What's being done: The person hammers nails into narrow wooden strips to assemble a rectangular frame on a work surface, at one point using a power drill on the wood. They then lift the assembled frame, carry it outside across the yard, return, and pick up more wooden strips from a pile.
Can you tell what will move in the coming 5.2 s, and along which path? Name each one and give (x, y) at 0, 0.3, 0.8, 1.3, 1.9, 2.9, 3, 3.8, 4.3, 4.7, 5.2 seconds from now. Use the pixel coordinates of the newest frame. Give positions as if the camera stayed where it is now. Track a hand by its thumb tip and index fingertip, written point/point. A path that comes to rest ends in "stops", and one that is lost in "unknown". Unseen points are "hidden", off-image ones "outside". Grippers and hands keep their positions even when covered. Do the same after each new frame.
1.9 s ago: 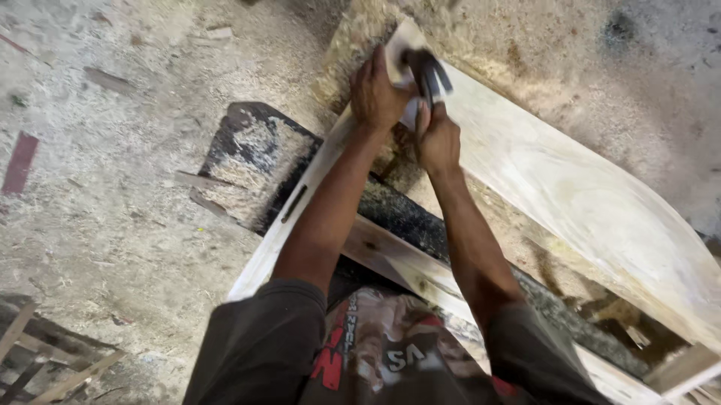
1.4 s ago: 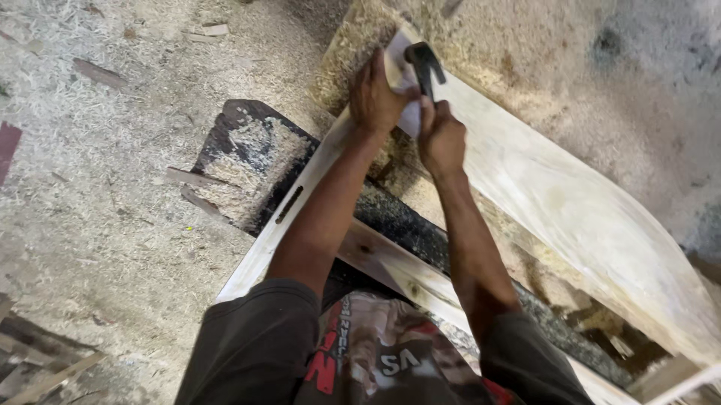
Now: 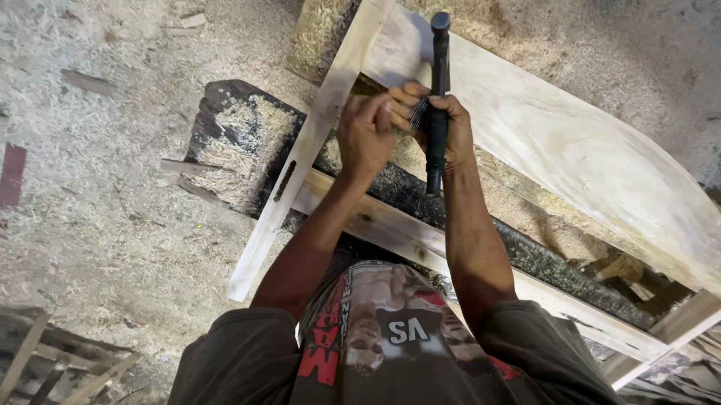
black claw hammer: (438, 90) (439, 97) (425, 99) (414, 109) (392, 76) (387, 73) (391, 62) (385, 76) (391, 64) (379, 73) (386, 69)
bunch of small nails: (418, 114) (418, 118) (403, 128) hidden hidden hidden hidden hidden hidden hidden hidden
left hand: (387, 106)/(387, 96) (411, 108)/(417, 98) (353, 77)/(356, 66) (357, 56)/(360, 49) (359, 57)/(365, 49) (395, 74)/(340, 37) (391, 75)/(341, 35) (390, 72)/(343, 34) (394, 75)/(341, 35) (394, 71)/(339, 33) (390, 67)/(344, 25)
right hand: (431, 101)/(410, 91) (436, 107)/(410, 98) (416, 112)/(403, 111) (422, 105)/(407, 139) (396, 99)/(393, 123) (393, 91)/(393, 112) (401, 93)/(400, 109) (388, 92)/(394, 102) (400, 92)/(401, 115) (387, 93)/(397, 107) (394, 90)/(405, 106)

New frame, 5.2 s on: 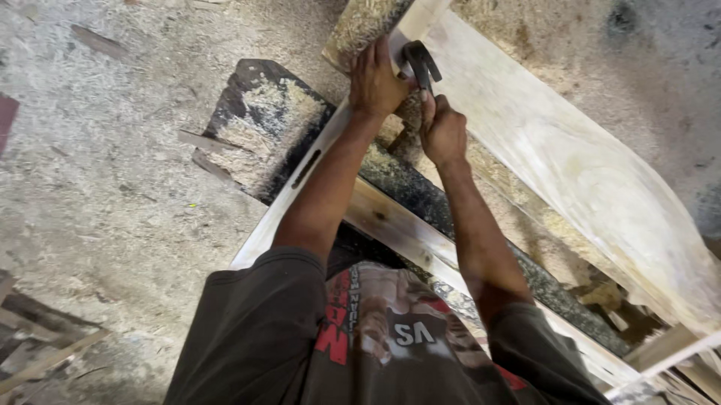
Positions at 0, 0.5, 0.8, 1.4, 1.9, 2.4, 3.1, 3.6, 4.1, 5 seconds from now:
black claw hammer: (421, 72) (434, 158) (365, 207) (334, 236) (342, 226) (365, 245) (407, 240) (407, 225) (387, 203) (366, 176)
left hand: (424, 70)/(384, 22) (386, 89)/(383, 92) (311, 157)/(307, 142) (299, 184)/(290, 166) (299, 183)/(291, 167) (293, 203)/(289, 195) (390, 252)/(385, 257) (324, 184)/(323, 181) (326, 151)/(327, 148) (327, 152)/(329, 147)
right hand: (427, 94)/(433, 110) (432, 170)/(428, 193) (368, 227)/(375, 239) (337, 248)/(353, 243) (346, 234)/(362, 233) (360, 256)/(366, 261) (405, 250)/(375, 243) (400, 239)/(392, 237) (392, 213)/(392, 228) (368, 201)/(370, 192)

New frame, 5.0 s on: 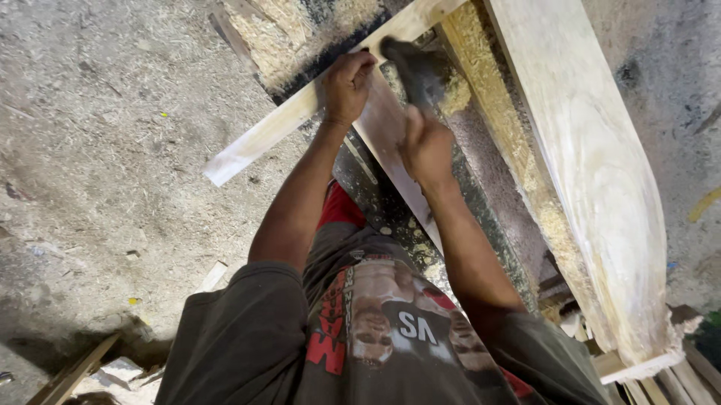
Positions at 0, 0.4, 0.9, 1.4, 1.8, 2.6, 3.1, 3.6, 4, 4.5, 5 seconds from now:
black claw hammer: (415, 81) (470, 108) (531, 144) (498, 156) (481, 120) (407, 89) (430, 132) (410, 151) (404, 136) (403, 146) (400, 134)
left hand: (362, 63)/(367, 56) (385, 88)/(348, 42) (394, 91)/(347, 45) (395, 89)/(347, 42) (394, 89)/(348, 44) (381, 86)/(349, 47) (396, 146)/(399, 138) (391, 165)/(392, 163) (387, 151)/(391, 153) (335, 84)/(338, 85) (337, 80)/(341, 73)
right hand: (410, 107)/(408, 106) (458, 144)/(439, 121) (470, 153)/(454, 145) (446, 153)/(435, 153) (450, 148)/(433, 142) (402, 107)/(401, 126) (424, 143)/(393, 126) (405, 159)/(389, 163) (402, 146)/(387, 151) (393, 158)/(383, 154) (401, 145)/(396, 169)

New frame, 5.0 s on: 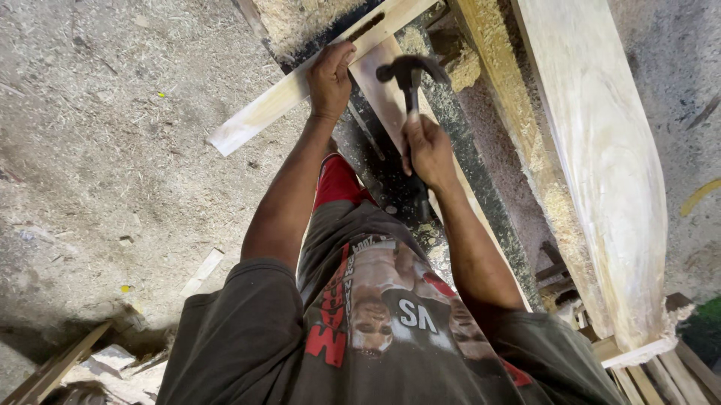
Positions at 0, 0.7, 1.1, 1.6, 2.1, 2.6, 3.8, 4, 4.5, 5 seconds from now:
black claw hammer: (411, 104) (384, 62) (375, 67) (376, 70) (414, 39) (472, 98) (389, 52) (433, 88) (385, 70) (425, 151)
left hand: (347, 50)/(351, 42) (350, 55)/(354, 47) (350, 56)/(355, 50) (349, 60)/(354, 49) (384, 85)/(322, 36) (383, 82)/(330, 41) (382, 84)/(326, 42) (381, 82)/(329, 42) (378, 85)/(334, 41) (379, 103)/(359, 57)
right hand: (413, 114)/(405, 141) (393, 93)/(394, 113) (384, 91)/(390, 105) (382, 93)/(392, 111) (414, 81)/(406, 102) (448, 144)/(431, 131) (398, 87)/(405, 103) (403, 99)/(406, 109) (389, 90)/(399, 100) (413, 151)/(412, 169)

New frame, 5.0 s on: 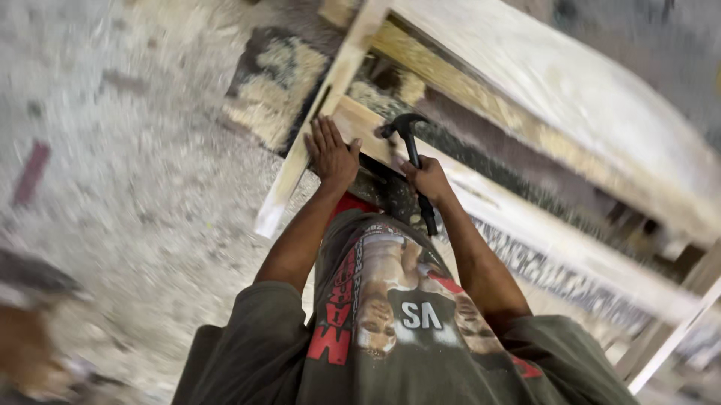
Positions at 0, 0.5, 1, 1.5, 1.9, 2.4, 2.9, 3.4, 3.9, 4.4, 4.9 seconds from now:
black claw hammer: (412, 155) (491, 275) (498, 388) outside outside (662, 381) (649, 369) (648, 378) (652, 377) (703, 349) outside
single steel nail: hidden hidden hidden hidden (618, 380) hidden hidden hidden hidden (692, 290) outside
left hand: (360, 140)/(329, 118) (484, 244)/(484, 239) (500, 377)/(495, 374) (522, 400)/(520, 395) (615, 378)/(616, 376) (660, 327)/(657, 325) (672, 298)/(669, 290) (654, 318)/(648, 309) (664, 318)/(663, 313) (693, 285)/(696, 282) (720, 258)/outside
right hand: (403, 161)/(410, 174) (492, 271)/(485, 258) (504, 387)/(505, 372) outside/(523, 403) outside/(606, 395) (666, 377)/(658, 368) (651, 362)/(644, 365) (650, 368)/(641, 375) (650, 372)/(642, 379) (706, 347)/(691, 351) outside

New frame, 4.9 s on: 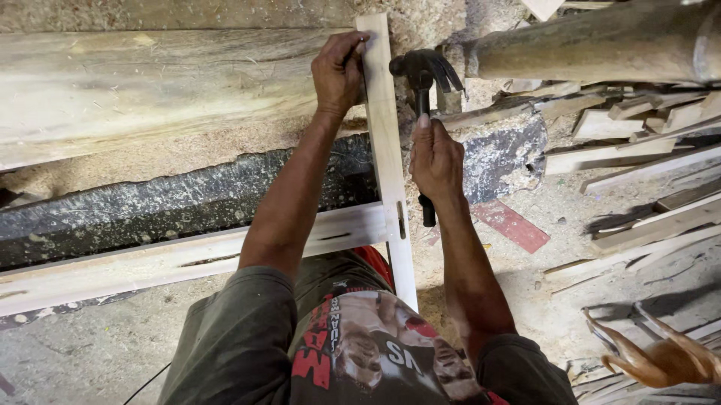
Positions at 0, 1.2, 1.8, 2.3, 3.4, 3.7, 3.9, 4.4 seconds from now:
black claw hammer: (424, 113) (395, 65) (445, 131) (457, 131) (445, 58) (388, 53) (494, 108) (524, 137)
left hand: (361, 42)/(365, 32) (363, 50)/(371, 42) (404, 68)/(332, 19) (398, 61)/(334, 18) stops
right hand: (424, 120)/(415, 141) (402, 88)/(405, 94) (458, 119)/(441, 142) (462, 123)/(443, 145) (439, 109)/(436, 109) (393, 79)/(409, 91) (448, 115)/(442, 115) (453, 121)/(441, 116)

